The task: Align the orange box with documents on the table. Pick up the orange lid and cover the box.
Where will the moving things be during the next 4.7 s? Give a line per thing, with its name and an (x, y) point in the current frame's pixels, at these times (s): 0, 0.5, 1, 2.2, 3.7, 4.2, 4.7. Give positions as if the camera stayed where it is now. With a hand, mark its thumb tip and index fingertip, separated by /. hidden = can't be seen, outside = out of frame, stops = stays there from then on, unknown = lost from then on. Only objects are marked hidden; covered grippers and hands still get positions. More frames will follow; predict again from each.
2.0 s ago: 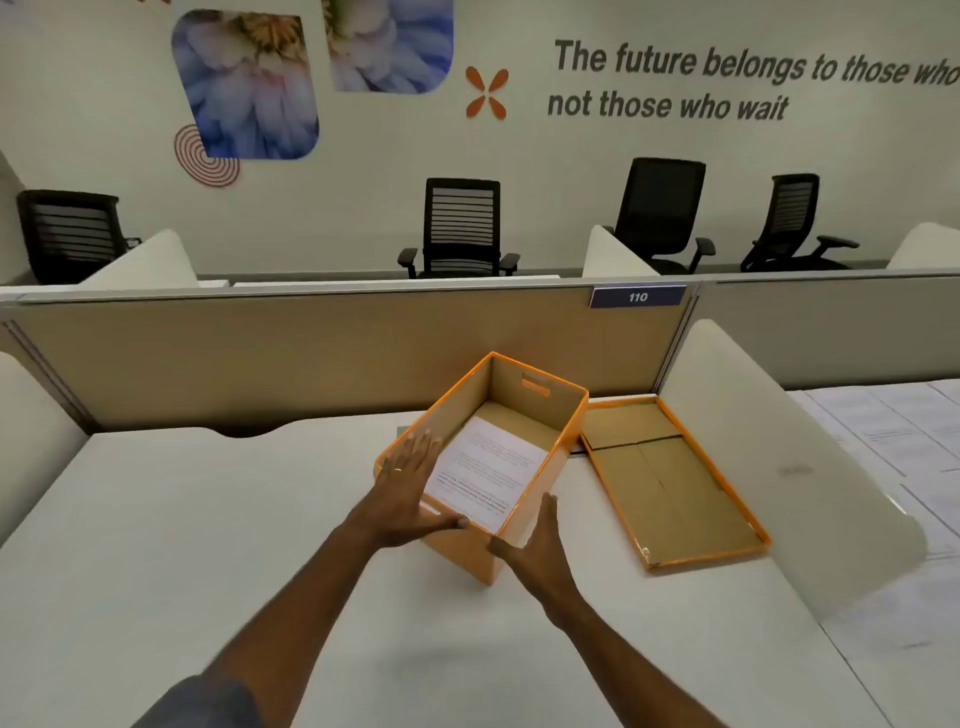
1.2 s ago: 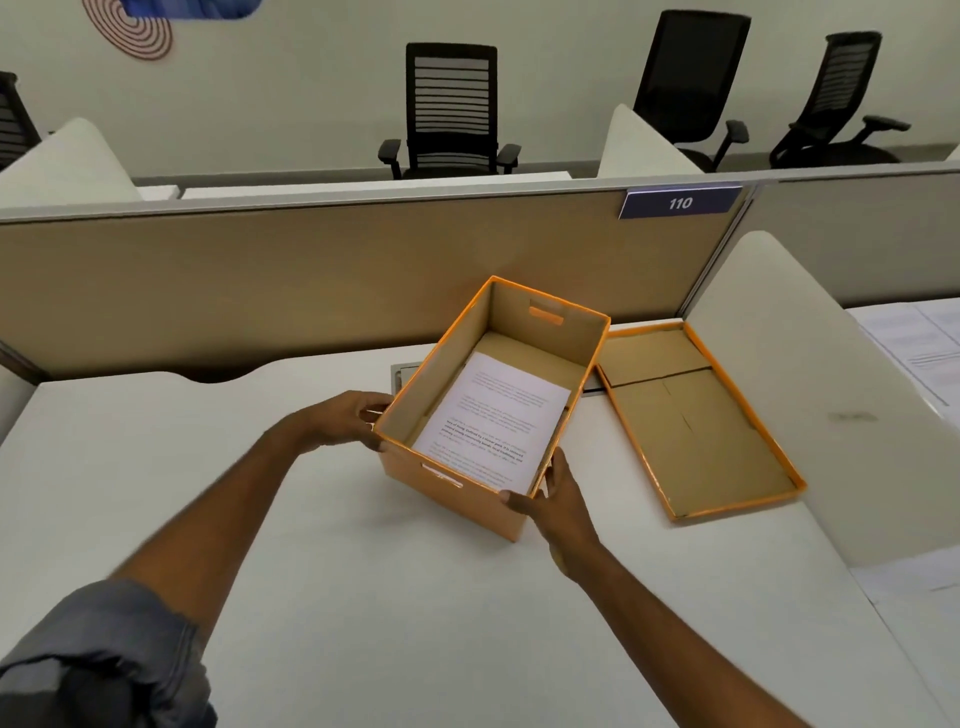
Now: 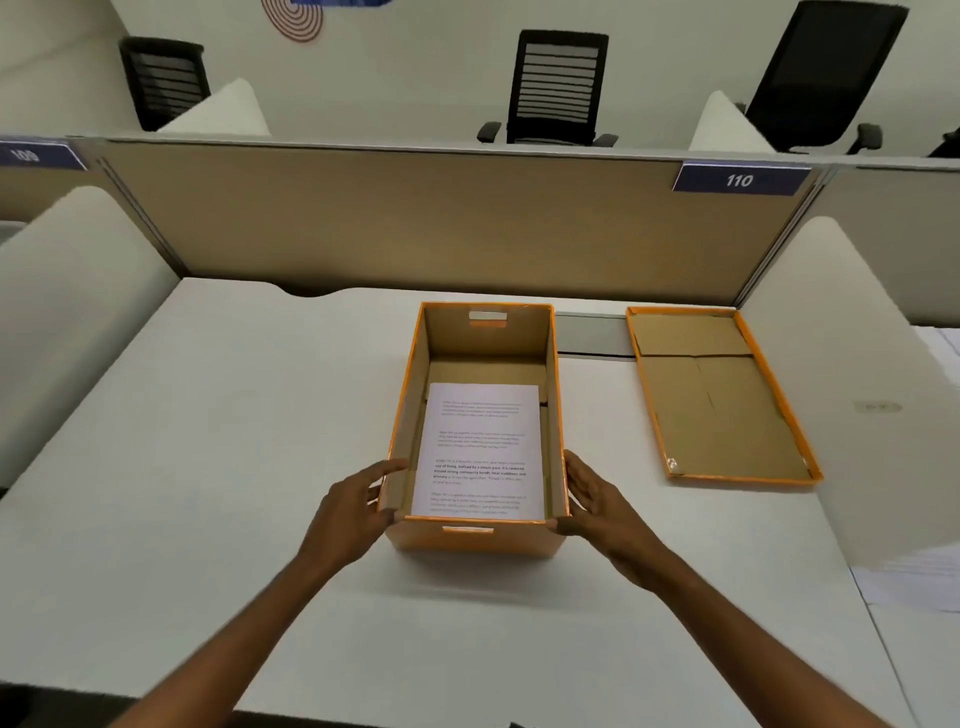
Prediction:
orange box lid: (717, 393) (717, 393) (717, 393) (723, 399) (696, 350) (587, 382) (554, 275)
left hand: (399, 518)/(406, 465) (440, 503)/(408, 443) (687, 548)/(665, 462) (692, 476)/(643, 444) (621, 462)/(589, 402) (544, 448)/(630, 442) (498, 373)/(446, 317)
right hand: (552, 533)/(546, 455) (560, 504)/(593, 462) (725, 521)/(748, 486) (776, 467)/(806, 447) (800, 474)/(807, 422) (723, 462)/(713, 427) (603, 403)/(587, 402)

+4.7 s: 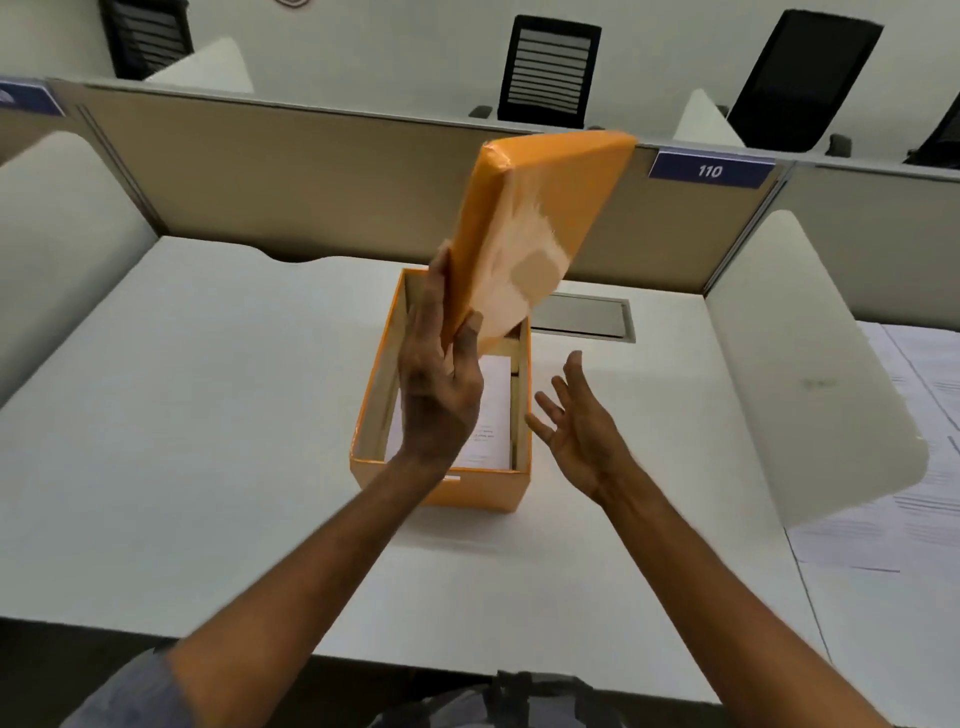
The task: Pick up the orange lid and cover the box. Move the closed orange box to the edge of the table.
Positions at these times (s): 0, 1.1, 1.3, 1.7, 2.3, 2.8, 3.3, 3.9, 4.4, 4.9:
orange cardboard box with documents: (450, 393) (450, 393) (450, 393) (450, 511) (426, 543) (420, 565) (421, 589) hidden hidden hidden
orange box lid: (528, 233) (457, 369) (453, 364) (439, 374) (418, 393) (412, 404) (421, 418) (421, 432) (426, 431) (419, 412)
left hand: (470, 312)/(424, 257) (389, 444)/(350, 425) (386, 441)/(337, 415) (371, 456)/(351, 431) (351, 448)/(336, 420) (361, 460)/(336, 386) (371, 334)/(348, 327) (380, 301)/(367, 317) (382, 303)/(355, 296) (410, 382)/(387, 340)
right hand: (567, 356)/(555, 361) (517, 389)/(533, 374) (515, 391)/(534, 376) (508, 407)/(531, 391) (477, 422)/(500, 417) (498, 419)/(501, 430) (487, 381)/(486, 380) (484, 307)/(490, 320) (489, 310)/(502, 313) (447, 368)/(479, 337)

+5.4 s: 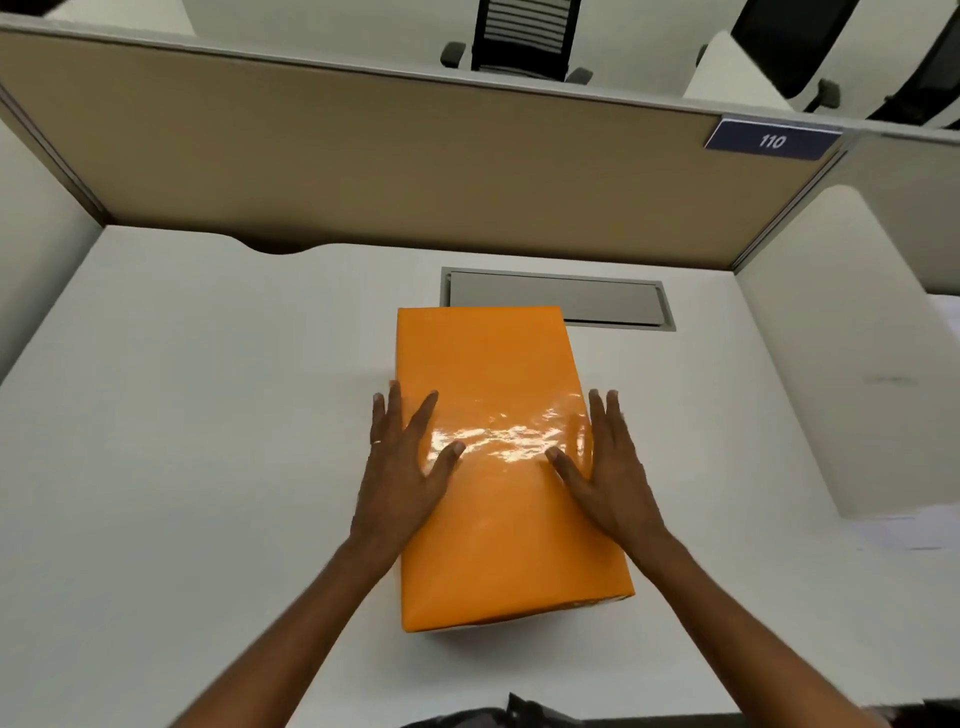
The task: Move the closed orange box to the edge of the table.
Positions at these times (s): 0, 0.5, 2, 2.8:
orange cardboard box with documents: hidden (502, 621) (122, 439) (21, 375)
orange box lid: (498, 450) (498, 450) (103, 261) (1, 239)
left hand: (462, 457)/(423, 399) (441, 560)/(405, 506) outside outside
right hand: (549, 463)/(599, 401) (570, 542)/(584, 502) (184, 363)/(227, 348) (74, 313)/(93, 311)

